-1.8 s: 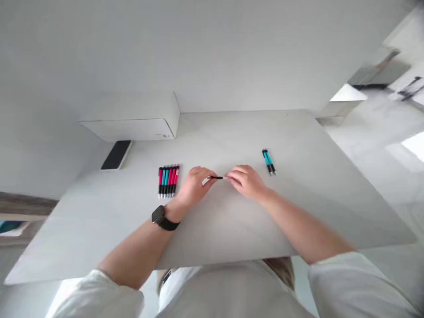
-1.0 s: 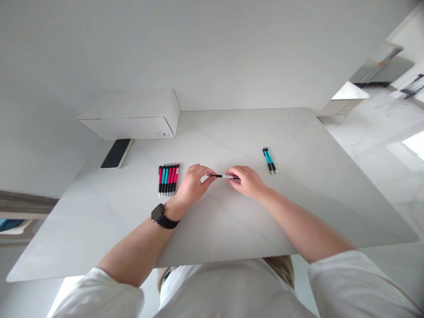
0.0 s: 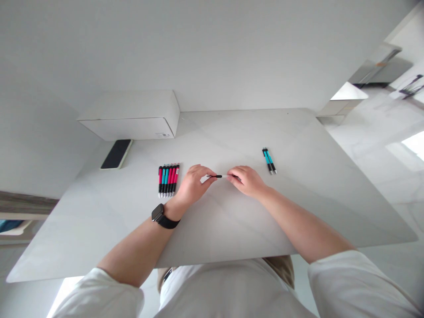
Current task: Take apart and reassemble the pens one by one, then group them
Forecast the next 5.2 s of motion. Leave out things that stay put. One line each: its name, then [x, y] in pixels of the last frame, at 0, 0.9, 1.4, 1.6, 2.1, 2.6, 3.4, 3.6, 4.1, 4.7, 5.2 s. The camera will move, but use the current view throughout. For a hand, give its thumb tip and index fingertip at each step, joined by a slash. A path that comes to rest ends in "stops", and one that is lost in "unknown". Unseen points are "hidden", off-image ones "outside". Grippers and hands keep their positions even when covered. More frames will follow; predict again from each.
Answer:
white pen with black grip: [224, 177] [224, 177] [224, 178] [224, 178] [224, 178] [224, 178] [240, 172] [248, 167] stops
left hand: [217, 179]/[216, 176] [218, 179]/[216, 178] [218, 179]/[216, 178] [218, 179]/[217, 178] [218, 179]/[217, 178] [218, 180]/[218, 178] [221, 184]/[223, 183] [220, 184]/[222, 183] [220, 185]/[222, 186] stops
right hand: [228, 179]/[228, 178] [229, 179]/[229, 179] [228, 179]/[228, 181] [228, 181]/[228, 179] [228, 179]/[229, 179] [228, 181]/[228, 181] [245, 158]/[242, 153] [251, 153]/[252, 149] stops

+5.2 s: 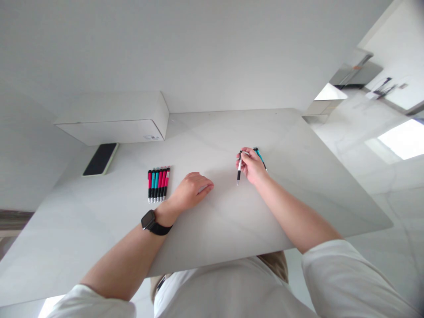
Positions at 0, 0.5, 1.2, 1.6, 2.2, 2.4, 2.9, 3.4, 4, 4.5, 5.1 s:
white pen with black grip: [239, 167] [243, 165] [270, 152] [269, 155] [267, 159] [265, 160] stops
red pen (red barrel): [167, 179] [167, 179] [167, 179] [167, 179] [167, 179] [167, 179] hidden hidden [195, 179] [216, 174] [217, 169]
black pen grip section: [165, 192] [165, 192] [165, 192] [165, 192] [165, 192] [165, 192] hidden hidden hidden [202, 179] [204, 172]
left hand: [212, 187]/[214, 188] [212, 188]/[214, 188] [211, 189]/[214, 189] [211, 189]/[214, 189] [211, 189]/[214, 189] [212, 190]/[214, 190] [193, 176]/[200, 167] [166, 170]/[166, 168] [195, 181]/[192, 181] [206, 180]/[206, 169] [204, 176]/[204, 174]
right hand: [241, 153]/[243, 151] [246, 149]/[247, 148] [269, 149]/[268, 149] [272, 154]/[269, 151] [268, 159]/[265, 155] [265, 159]/[262, 155] [250, 157]/[246, 156] [234, 172]/[230, 173] [230, 176]/[225, 174] [225, 172]/[225, 171] [229, 167]/[229, 168]

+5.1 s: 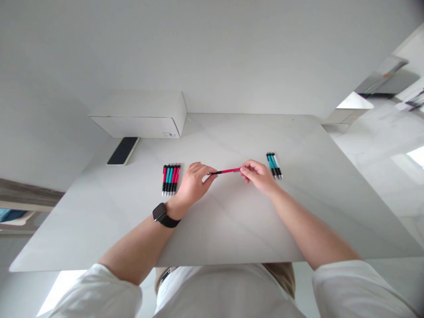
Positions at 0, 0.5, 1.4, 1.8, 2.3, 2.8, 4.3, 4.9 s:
red pen (red barrel): [231, 170] [230, 172] [231, 172] [232, 172] [230, 171] [230, 172] [250, 169] [259, 159]
black pen grip section: [217, 172] [217, 173] [217, 172] [217, 172] [217, 172] [217, 173] [211, 164] [212, 165]
left hand: [217, 176]/[216, 174] [215, 174]/[215, 172] [215, 174]/[215, 173] [215, 174]/[215, 173] [215, 174]/[214, 172] [215, 174]/[215, 172] [210, 167]/[208, 164] [211, 167]/[208, 164]
right hand: [242, 169]/[242, 171] [241, 171]/[239, 173] [239, 174]/[238, 171] [239, 174]/[239, 169] [240, 173]/[238, 175] [239, 172]/[238, 174] [255, 166]/[255, 166] [267, 152]/[267, 153]

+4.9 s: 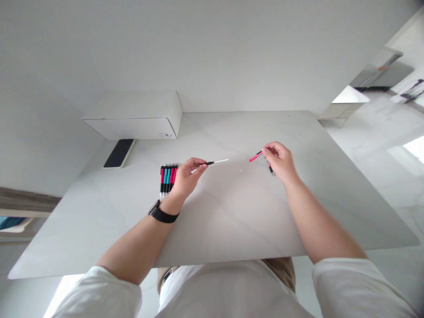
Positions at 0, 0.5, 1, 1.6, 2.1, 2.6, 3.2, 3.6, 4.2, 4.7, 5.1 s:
red pen (red barrel): [256, 156] [251, 174] [246, 170] [248, 169] [246, 170] [248, 173] stops
black pen grip section: [209, 163] [211, 165] [211, 165] [212, 166] [213, 167] [218, 177] [215, 182] [213, 179] [210, 176] stops
white ink refill: [221, 161] [223, 164] [223, 165] [225, 166] [225, 166] [229, 177] [225, 181] [226, 179] [227, 175] [233, 168] [242, 168]
left hand: [208, 166]/[205, 163] [209, 168]/[207, 165] [209, 168]/[208, 166] [211, 169]/[208, 167] [212, 170]/[210, 168] [218, 180]/[219, 177] [220, 184]/[221, 182] [217, 181]/[217, 180] [214, 177]/[216, 176] stops
right hand: [263, 149]/[264, 150] [249, 165]/[251, 163] [247, 174]/[246, 165] [249, 176]/[245, 166] [247, 171]/[244, 164] [236, 177]/[233, 177] [232, 182]/[228, 182] [235, 179]/[233, 180] [238, 175]/[237, 176] [244, 162]/[245, 164] [241, 153]/[245, 160]

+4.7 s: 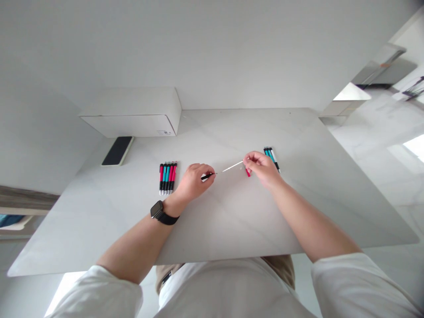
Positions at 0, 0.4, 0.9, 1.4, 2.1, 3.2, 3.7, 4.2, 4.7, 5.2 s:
black pen grip section: [207, 177] [207, 176] [207, 176] [207, 176] [207, 175] [206, 172] [211, 176] [221, 169] [222, 172] [221, 173]
white ink refill: [233, 166] [242, 167] [234, 169] [234, 169] hidden [229, 175] stops
small metal spring: [215, 173] [215, 173] [215, 173] [215, 173] [216, 171] [228, 168] stops
silver pen tip cone: hidden hidden hidden hidden hidden hidden [204, 179] [214, 170] stops
right hand: [244, 160]/[245, 162] [241, 151]/[245, 158] [233, 159]/[237, 161] [234, 159]/[238, 161] [217, 171]/[218, 174] [229, 164]/[227, 167] [222, 171]/[223, 174] [227, 168]/[229, 174] [230, 169]/[229, 179] [227, 173]/[227, 177]

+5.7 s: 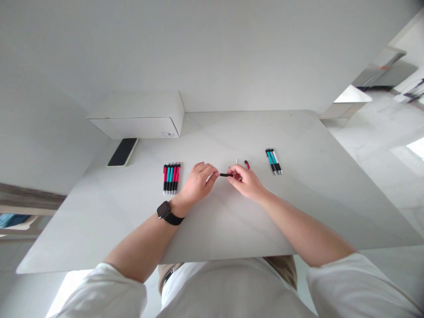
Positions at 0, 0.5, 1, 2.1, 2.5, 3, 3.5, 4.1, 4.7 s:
black pen grip section: [225, 175] [234, 166] [233, 167] [219, 169] stops
silver pen tip cone: [217, 174] [208, 168] [207, 169] [210, 168] [210, 168] [210, 168] [210, 168] [210, 168] hidden
left hand: [217, 174]/[218, 177] [208, 170]/[208, 169] [205, 170]/[208, 170] [205, 169]/[208, 162] [206, 170]/[209, 165] [222, 189]/[224, 189] [223, 195]/[224, 195] [223, 194]/[223, 193] [208, 171]/[208, 172]
right hand: [228, 178]/[229, 177] [237, 170]/[238, 166] [236, 170]/[236, 166] [220, 166]/[219, 164] [219, 163]/[219, 162] [236, 182]/[232, 181] [240, 198]/[236, 198] [239, 198]/[236, 198] [238, 182]/[235, 183]

